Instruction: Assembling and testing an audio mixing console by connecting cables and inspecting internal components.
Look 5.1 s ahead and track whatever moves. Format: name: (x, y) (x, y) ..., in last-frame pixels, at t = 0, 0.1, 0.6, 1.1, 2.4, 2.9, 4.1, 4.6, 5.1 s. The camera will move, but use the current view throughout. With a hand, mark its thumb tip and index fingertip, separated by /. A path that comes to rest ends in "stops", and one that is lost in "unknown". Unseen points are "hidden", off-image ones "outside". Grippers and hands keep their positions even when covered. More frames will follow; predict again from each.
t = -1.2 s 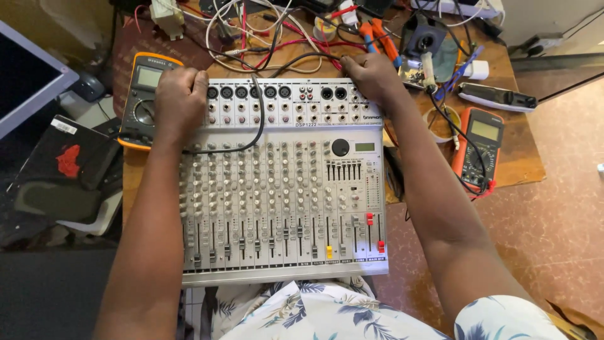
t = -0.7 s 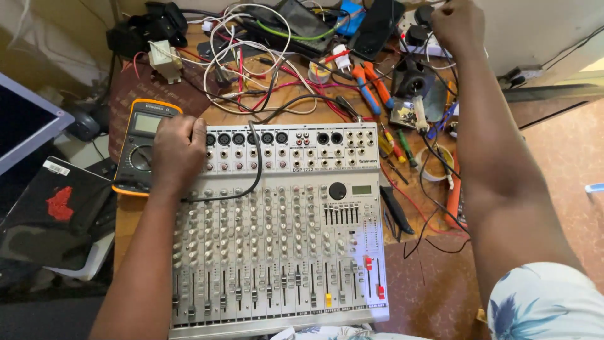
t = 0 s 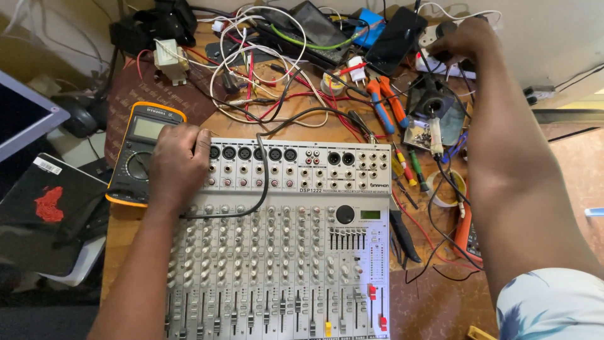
black power plug: (446, 32) (446, 34) (433, 20) (441, 24) hidden hidden hidden hidden hidden
left hand: (205, 131)/(204, 146) (206, 133)/(205, 148) (206, 134)/(203, 149) (206, 133)/(201, 151) (210, 132)/(205, 152) (204, 134)/(200, 153) (205, 131)/(201, 147) (202, 134)/(181, 166) (192, 164)/(180, 188)
right hand: (429, 51)/(449, 56) (434, 48)/(449, 44) (424, 33)/(424, 18) (426, 35)/(436, 23) (435, 46)/(440, 49) (377, 134)/(383, 165) (379, 135)/(371, 153) (420, 188)/(406, 182) (399, 311)/(382, 312)

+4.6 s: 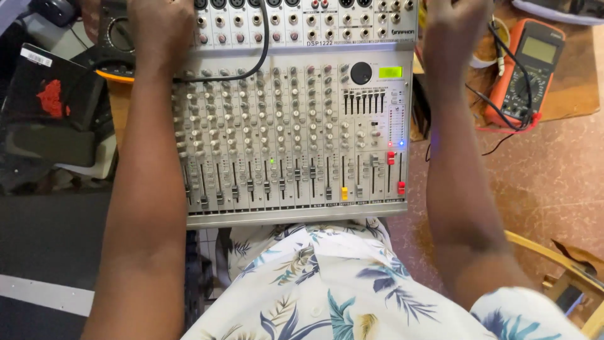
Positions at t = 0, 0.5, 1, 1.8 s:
silver audio mixing console: (291, 105) (296, 109) (299, 110) (303, 110)
left hand: outside/(167, 27) (179, 26)/(171, 56) (196, 66)/(194, 83) (161, 49)/(176, 51)
right hand: (450, 9)/(433, 7) (415, 173)/(397, 180) (421, 173)/(396, 180) (397, 192)/(411, 166)

